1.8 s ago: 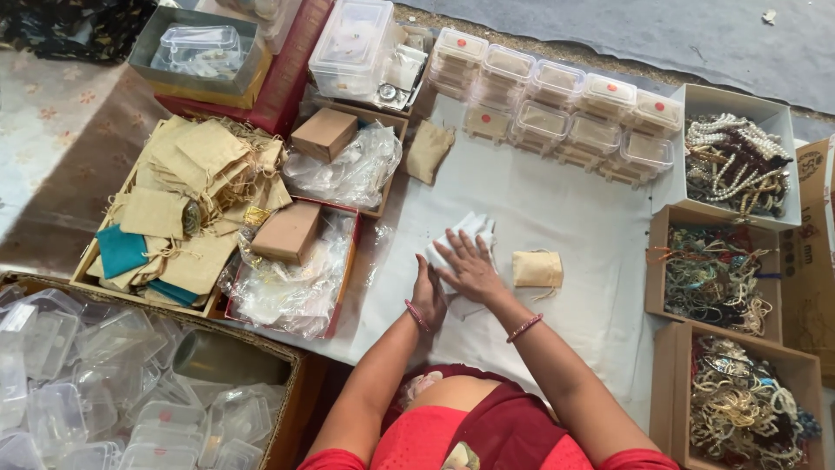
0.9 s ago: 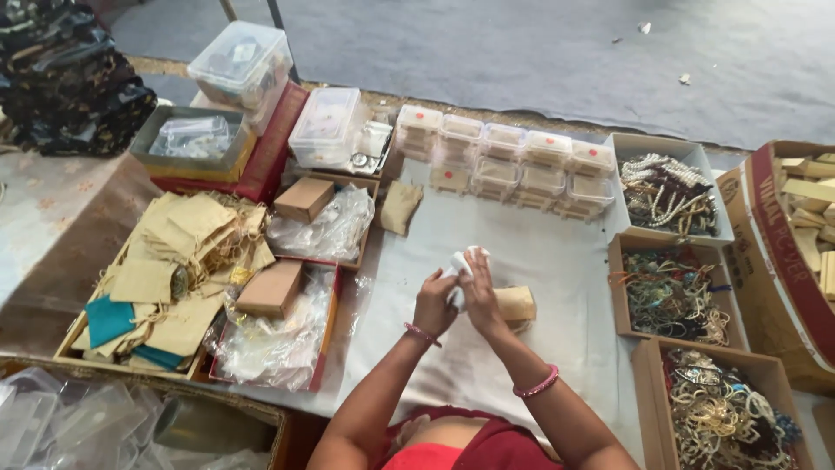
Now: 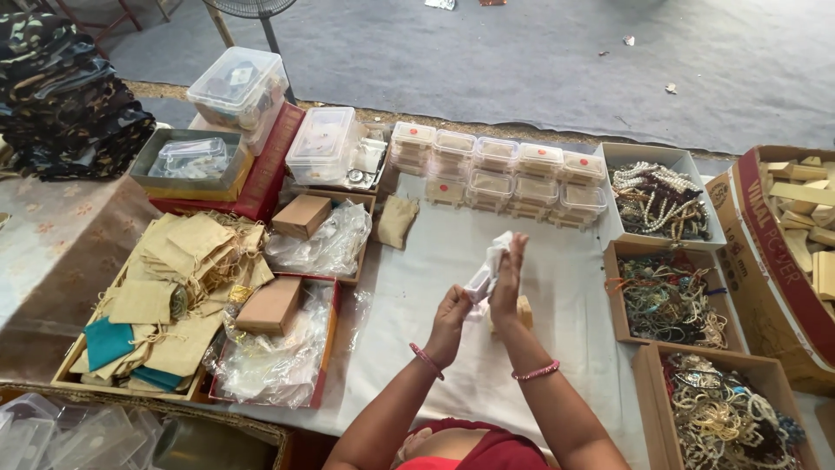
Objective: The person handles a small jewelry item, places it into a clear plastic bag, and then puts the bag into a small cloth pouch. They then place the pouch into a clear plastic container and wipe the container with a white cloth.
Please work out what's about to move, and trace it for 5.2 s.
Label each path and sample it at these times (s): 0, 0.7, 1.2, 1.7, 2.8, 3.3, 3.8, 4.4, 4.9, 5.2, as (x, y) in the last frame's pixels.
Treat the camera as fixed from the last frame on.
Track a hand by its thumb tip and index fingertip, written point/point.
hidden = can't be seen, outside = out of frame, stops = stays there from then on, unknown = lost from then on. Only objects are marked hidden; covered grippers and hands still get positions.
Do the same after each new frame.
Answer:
white wiping cloth: (498, 252) (484, 263) (454, 293) (448, 308) (447, 294) (455, 295) (431, 337) (445, 304) (435, 303) (437, 309)
small clear plastic container with hinged lid: (480, 285) (477, 294) (450, 309) (439, 300) (440, 325) (444, 327) (445, 319) (440, 330) (437, 324) (449, 316)
left hand: (465, 291)/(470, 302) (453, 287)/(470, 290) (450, 303)/(430, 290) (423, 298)/(424, 300) (411, 302)/(428, 300) (413, 301)/(436, 301) (411, 300)/(439, 301) (409, 302)/(433, 303) (405, 297)/(429, 297) (404, 297)/(430, 298)
right hand: (510, 252)/(518, 233) (526, 253)/(513, 251) (467, 280)/(473, 276) (444, 324)/(445, 312) (434, 316)/(440, 294) (441, 323)/(451, 300) (427, 305)/(420, 312) (441, 319)/(437, 302) (441, 312)/(432, 294) (422, 330)/(413, 317)

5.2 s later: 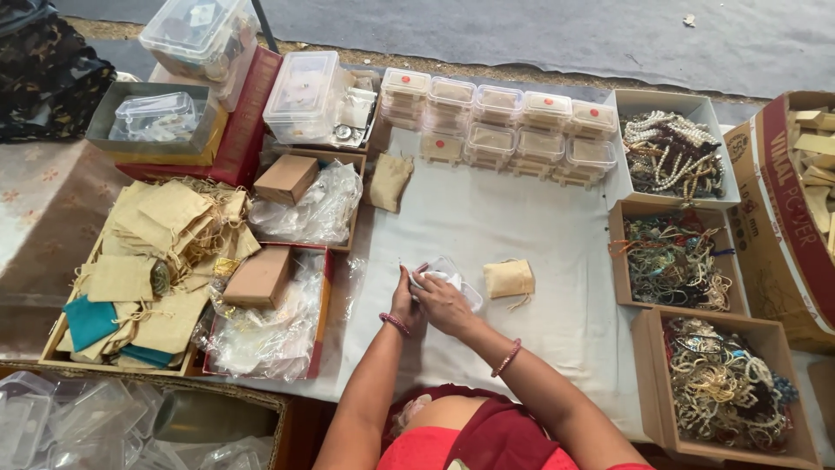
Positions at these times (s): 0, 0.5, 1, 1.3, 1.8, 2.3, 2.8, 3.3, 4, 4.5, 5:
white wiping cloth: (437, 279) (449, 282) (453, 288) (444, 274) (444, 269) (438, 277) (432, 275) (431, 277) (443, 275) (445, 279) (440, 284)
left hand: (402, 266)/(429, 266) (406, 267)/(436, 271) (408, 268)/(432, 270) (414, 271)/(432, 270) (410, 269)/(432, 269) (413, 269)/(435, 269) (410, 268)/(431, 267) (413, 269)/(432, 269) (413, 273)/(432, 270) (422, 272)/(436, 271) (413, 268)/(435, 267)
right hand: (422, 302)/(411, 288) (432, 301)/(422, 295) (431, 296)/(424, 287) (449, 284)/(447, 276) (449, 281)/(447, 272) (444, 287)/(439, 272) (432, 287)/(430, 277) (433, 290)/(428, 279) (449, 279)/(449, 275) (454, 283)/(457, 278) (442, 282)/(449, 271)

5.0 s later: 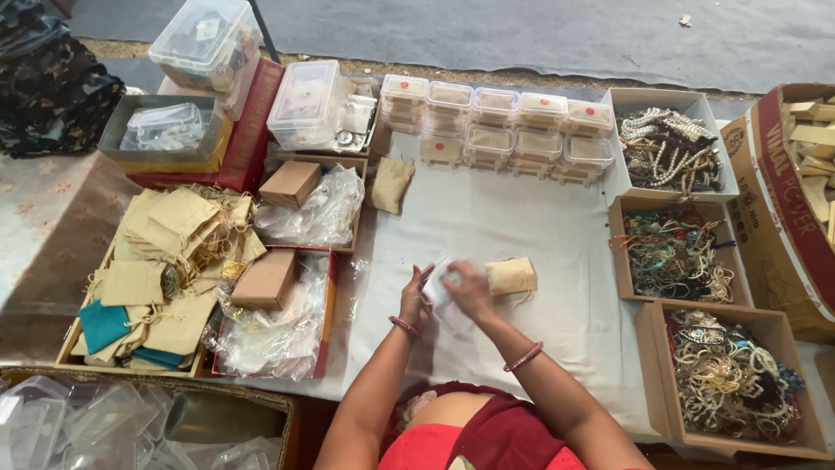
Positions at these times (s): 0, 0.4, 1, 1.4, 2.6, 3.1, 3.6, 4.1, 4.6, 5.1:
white wiping cloth: (441, 281) (460, 268) (456, 265) (462, 251) (463, 260) (470, 301) (478, 292) (476, 267) (456, 271) (470, 315)
small clear plastic container with hinged lid: (441, 290) (454, 270) (454, 262) (457, 260) (460, 258) (464, 262) (469, 250) (473, 250) (474, 249) (495, 276)
left hand: (413, 266)/(436, 265) (435, 252)/(464, 243) (430, 248)/(461, 237) (443, 258)/(454, 235) (445, 252)/(464, 236) (468, 266)/(456, 232) (470, 278)/(464, 235) (454, 262)/(467, 241) (442, 255)/(472, 256) (475, 271)/(470, 262)
right hand: (443, 278)/(449, 268) (465, 265)/(469, 253) (459, 269)/(458, 258) (467, 255)/(470, 246) (470, 267)/(466, 260) (464, 273)/(456, 278) (481, 266)/(479, 262) (476, 263)/(477, 253) (464, 280)/(456, 273) (474, 284)/(465, 274)

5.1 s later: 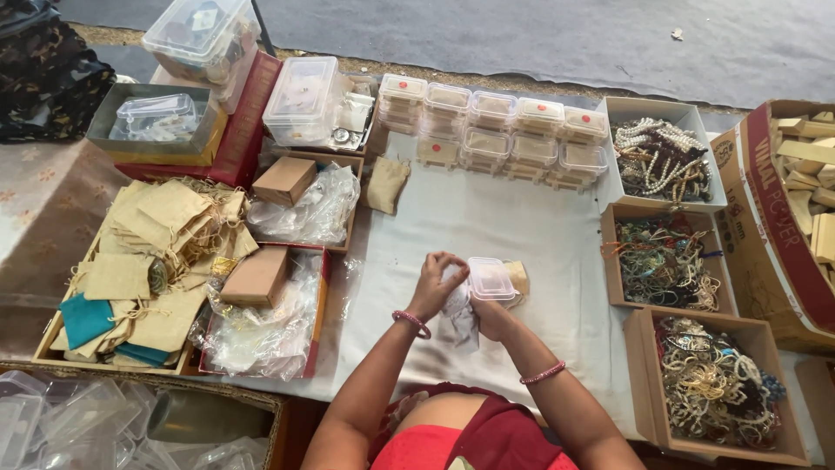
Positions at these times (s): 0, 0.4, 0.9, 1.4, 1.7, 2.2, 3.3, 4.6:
white wiping cloth: (461, 317) (487, 301) (485, 251) (458, 270) (463, 270) (467, 265) (474, 239) (495, 232)
small clear plastic container with hinged lid: (487, 279) (456, 275) (452, 251) (449, 249) (444, 253) (447, 248) (463, 263) (471, 269)
left hand: (467, 273)/(462, 264) (435, 260)/(436, 263) (431, 260)/(427, 265) (444, 253)/(443, 255) (445, 253)/(445, 240) (438, 251)/(443, 231) (468, 287)/(463, 250) (477, 294)/(474, 250)
right hand: (466, 286)/(457, 276) (489, 278)/(484, 284) (489, 263)/(485, 252) (453, 289)/(451, 279) (471, 273)/(472, 261) (475, 275)/(479, 271) (477, 260)/(472, 248) (504, 253)/(494, 239)

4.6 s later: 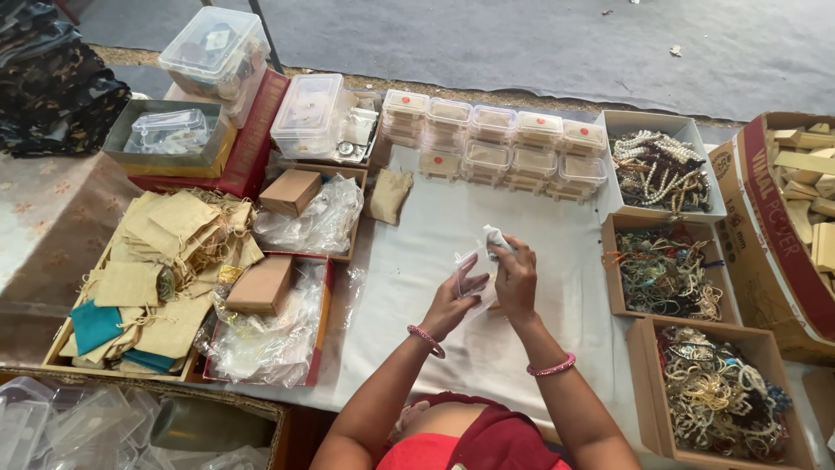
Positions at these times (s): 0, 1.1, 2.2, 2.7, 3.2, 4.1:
white wiping cloth: (494, 239) (477, 250) (462, 281) (489, 302) (580, 295) (580, 295)
small clear plastic container with hinged lid: (471, 275) (459, 257) (449, 264) (447, 289) (456, 285) (452, 282)
beige drawstring pouch: (509, 281) (509, 281) (509, 281) (509, 281) (509, 281) (449, 270)
left hand: (477, 300)/(474, 256) (442, 270)/(469, 251) (439, 258)/(456, 253) (441, 280)/(447, 272) (454, 302)/(433, 268) (444, 304)/(433, 276)
right hand: (503, 259)/(493, 245) (458, 282)/(458, 269) (449, 307)/(444, 297) (504, 294)/(505, 286) (527, 285)/(546, 281) (469, 292)/(477, 277)

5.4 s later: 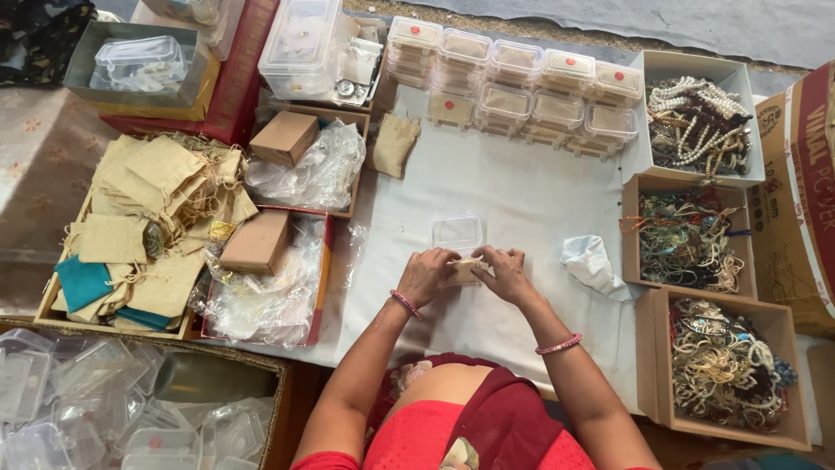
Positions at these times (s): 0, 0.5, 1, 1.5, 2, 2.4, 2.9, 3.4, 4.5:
small clear plastic container with hinged lid: (459, 251) (459, 251) (459, 251) (459, 251) (459, 251) (461, 256) (463, 273) stops
left hand: (452, 270)/(457, 259) (447, 259)/(449, 257) (458, 265)/(447, 260) (455, 265)/(445, 264) (453, 259)/(451, 251) (453, 267)/(420, 220) (440, 303)/(451, 274) (450, 297)/(448, 273) (456, 295)/(454, 260)
right hand: (473, 269)/(475, 258) (469, 256)/(475, 260) (471, 261)/(479, 265) (467, 266)/(474, 260) (468, 262)/(475, 252) (470, 268)/(503, 214) (490, 298)/(480, 273) (476, 296)/(478, 271) (533, 257)/(546, 236)

